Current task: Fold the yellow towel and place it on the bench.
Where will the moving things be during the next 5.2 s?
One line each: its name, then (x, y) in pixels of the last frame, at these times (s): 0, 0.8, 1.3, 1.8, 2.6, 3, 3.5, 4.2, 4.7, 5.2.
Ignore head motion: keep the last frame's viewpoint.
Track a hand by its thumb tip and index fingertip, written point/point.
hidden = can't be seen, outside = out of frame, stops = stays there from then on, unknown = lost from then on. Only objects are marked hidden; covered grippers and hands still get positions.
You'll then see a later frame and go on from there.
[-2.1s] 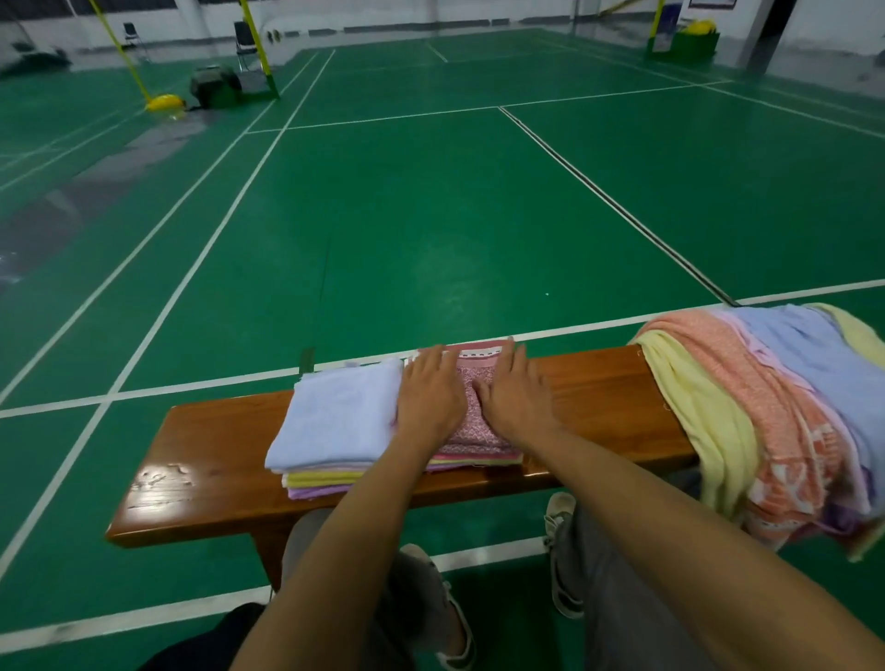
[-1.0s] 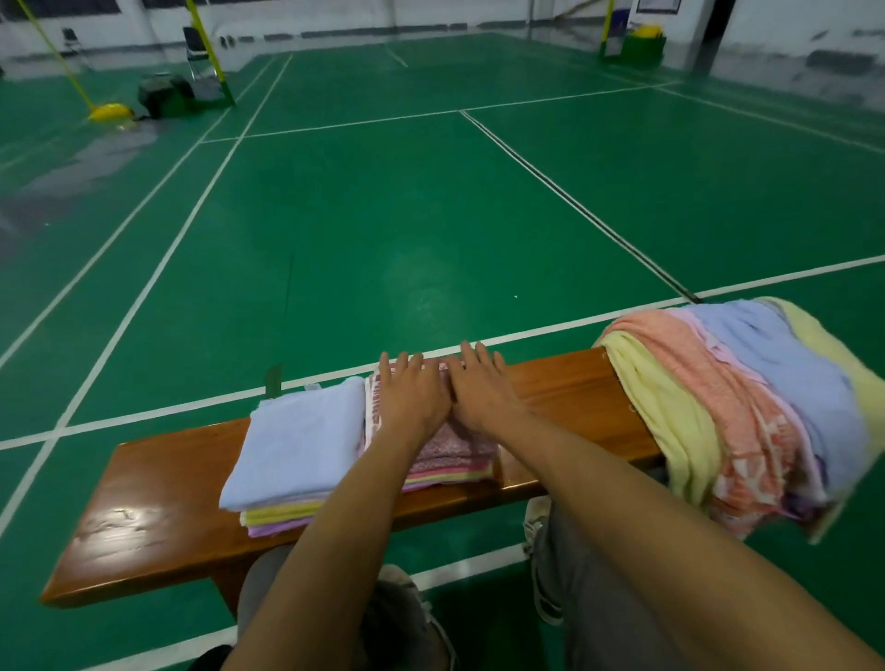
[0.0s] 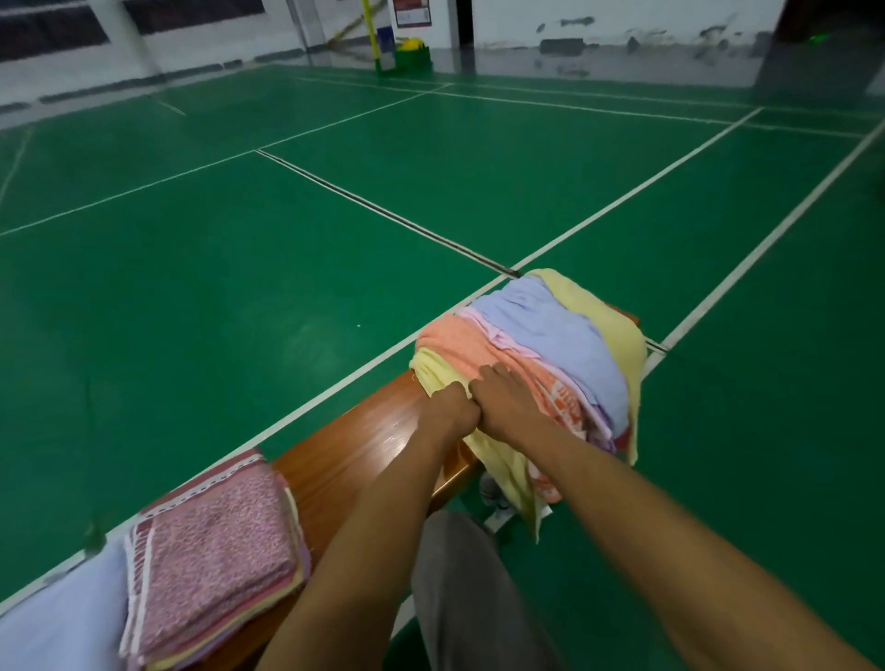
yellow towel: (487, 443) (464, 423) (393, 428) (300, 372) (291, 379) (306, 374) (284, 372) (282, 350) (289, 355) (309, 351)
left hand: (468, 399)/(464, 396) (437, 389)/(438, 379) (374, 355)/(374, 360) (282, 309)/(324, 324) (189, 278)/(275, 272) (269, 350)/(291, 314) (339, 323)/(337, 329) (170, 279)/(168, 289) (116, 269)/(111, 283) (146, 325)/(159, 265)
right hand: (473, 404)/(472, 388) (461, 395)/(464, 377) (371, 354)/(374, 371) (283, 256)/(309, 280) (268, 249)/(286, 271) (290, 257)/(287, 275) (223, 233)/(211, 256) (316, 234)/(351, 233) (355, 215)/(369, 191) (388, 215)/(391, 192)

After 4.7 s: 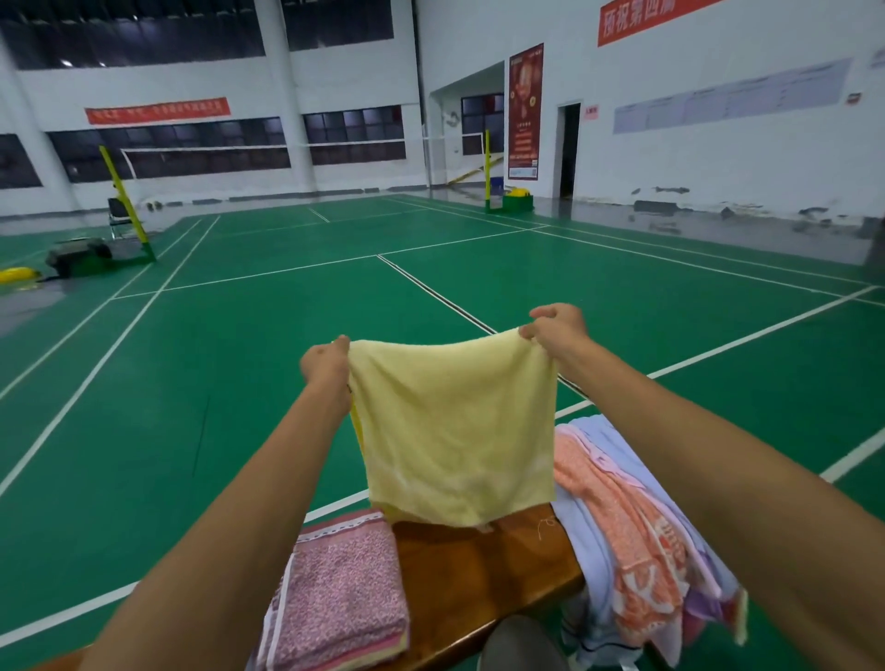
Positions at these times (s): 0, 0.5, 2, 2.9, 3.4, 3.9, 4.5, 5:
yellow towel: (454, 429) (467, 430) (491, 421) (486, 412) (494, 449) (501, 441) (509, 553) (499, 542)
left hand: (349, 342)/(344, 350) (354, 384)/(373, 344) (377, 355)/(377, 357) (387, 344)/(382, 356) (387, 357)/(383, 369) (392, 415)/(387, 428) (408, 496)/(401, 505) (400, 489)/(398, 490)
right hand: (522, 334)/(532, 318) (544, 338)/(548, 321) (622, 337)/(607, 338) (599, 340)/(592, 347) (595, 349)/(587, 361) (610, 403)/(603, 405) (594, 488)/(594, 489) (572, 472)/(570, 482)

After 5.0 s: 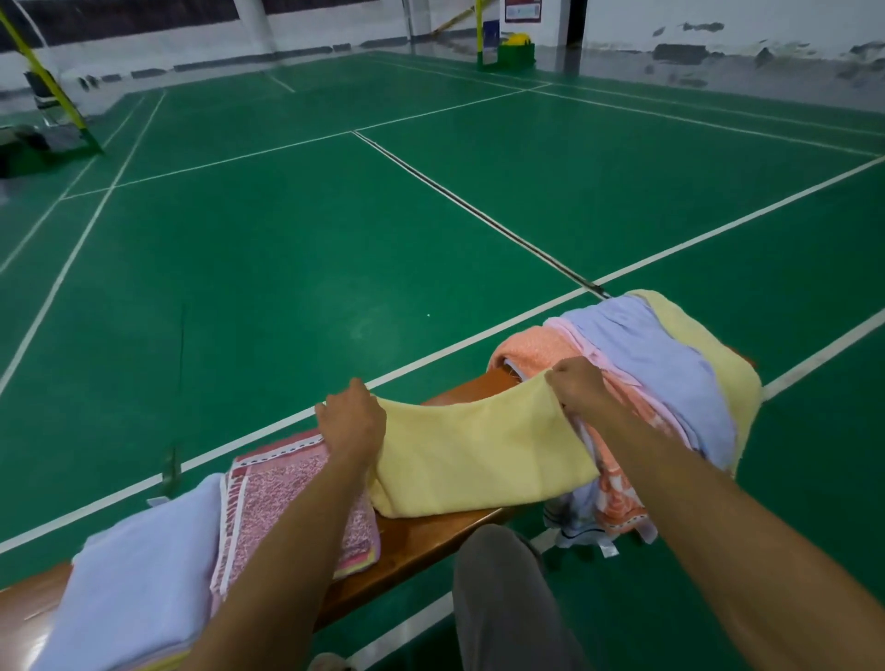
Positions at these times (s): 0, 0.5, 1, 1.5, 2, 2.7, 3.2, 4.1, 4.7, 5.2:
yellow towel: (474, 450) (472, 455) (493, 443) (480, 456) (467, 447) (421, 407) (256, 463) (179, 537) (170, 533) (170, 533)
left hand: (365, 401)/(363, 402) (507, 467)/(486, 417) (549, 458)/(524, 404) (451, 397)/(466, 426) (459, 429)/(424, 441) (381, 401)/(379, 403) (167, 477)/(175, 471) (73, 600)/(53, 578) (136, 562)/(137, 514) (150, 539)/(144, 505)
right hand: (559, 373)/(555, 384) (517, 416)/(546, 410) (525, 389)/(536, 371) (449, 416)/(457, 423) (484, 436)/(495, 422) (451, 392)/(454, 396) (263, 454)/(270, 450) (179, 561)/(218, 487) (147, 560)/(162, 503) (169, 563)/(161, 519)

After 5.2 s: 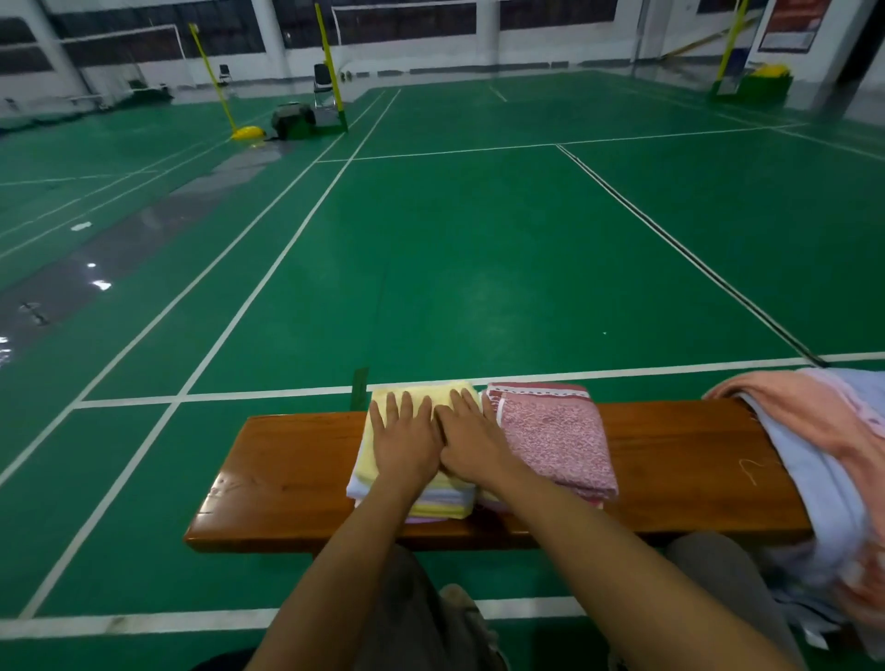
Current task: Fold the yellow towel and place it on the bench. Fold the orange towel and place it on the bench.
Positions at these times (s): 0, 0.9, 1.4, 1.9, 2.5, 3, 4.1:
orange patterned towel: (830, 436) (830, 436) (857, 461) (847, 473) (746, 437) (724, 370) (705, 339)
left hand: (434, 416)/(427, 391) (731, 388)/(735, 373) (850, 441)/(846, 432) (872, 416)/(876, 443) (780, 330)/(819, 370) (734, 306)/(736, 325) (666, 241)/(658, 261)
right hand: (444, 439)/(438, 406) (732, 408)/(736, 364) (874, 456)/(872, 450) (861, 426)/(858, 435) (834, 333)/(778, 366) (775, 293)/(756, 297) (834, 240)/(814, 258)

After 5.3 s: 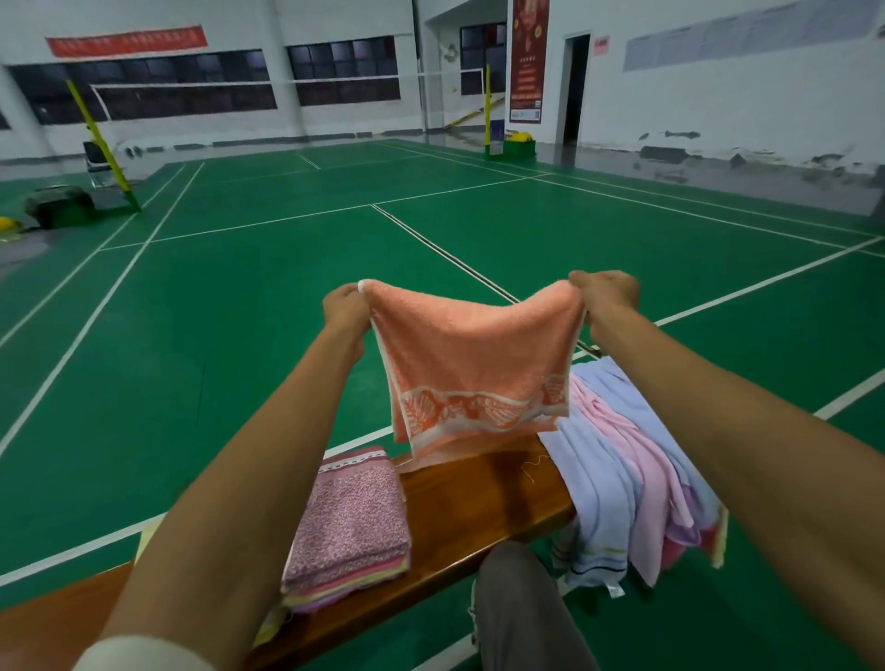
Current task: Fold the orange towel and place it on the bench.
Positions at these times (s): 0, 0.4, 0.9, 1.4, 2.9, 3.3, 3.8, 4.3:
orange patterned towel: (474, 367) (469, 376) (469, 387) (472, 367) (496, 487) (494, 475) (494, 483) (498, 473)
left hand: (371, 310)/(377, 296) (361, 313)/(366, 306) (344, 324)/(355, 320) (364, 312)/(371, 320) (405, 457)/(404, 473) (403, 442)/(399, 434) (473, 466)/(466, 445) (517, 487)/(493, 447)
right hand: (573, 276)/(582, 282) (558, 304)/(550, 288) (582, 303)/(570, 301) (575, 290)/(573, 304) (572, 445)/(576, 447) (567, 409)/(568, 418) (542, 445)/(556, 439) (543, 434)/(564, 429)

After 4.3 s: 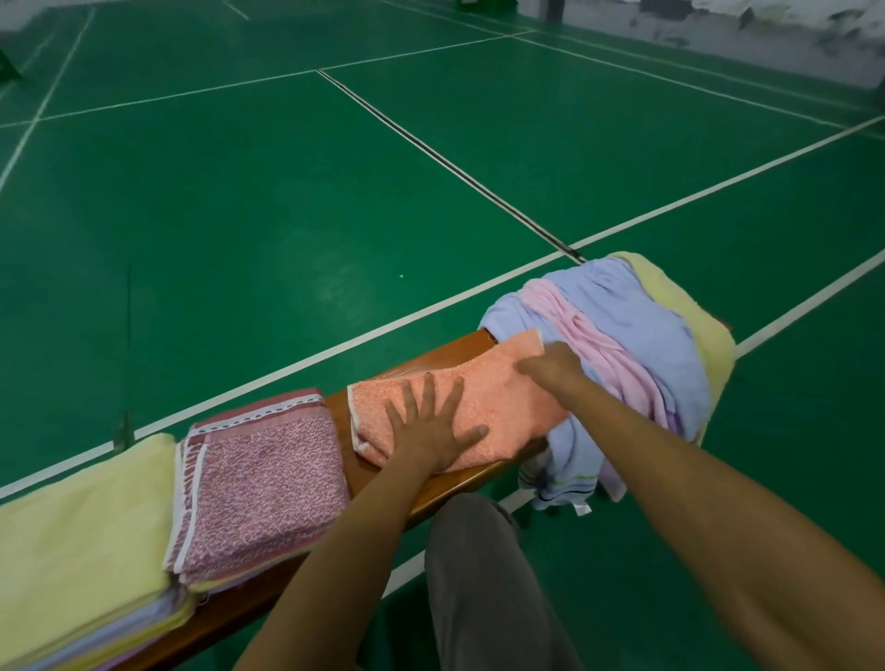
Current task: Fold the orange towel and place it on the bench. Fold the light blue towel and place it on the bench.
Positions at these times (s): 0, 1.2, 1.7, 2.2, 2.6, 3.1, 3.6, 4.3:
orange patterned towel: (463, 405) (447, 409) (429, 373) (282, 434) (258, 475) (264, 473) (258, 484) (258, 484)
left hand: (484, 423)/(456, 376) (434, 387)/(389, 402) (391, 356)/(397, 356) (234, 405)/(230, 410) (213, 472)/(186, 461) (266, 439)/(240, 410) (256, 451)/(216, 420) (262, 437)/(245, 389)
right hand: (516, 361)/(540, 352) (460, 392)/(490, 371) (429, 356)/(439, 360) (285, 425)/(312, 409) (284, 442)/(315, 443) (311, 448)/(314, 384) (266, 450)/(274, 402) (269, 450)/(269, 398)

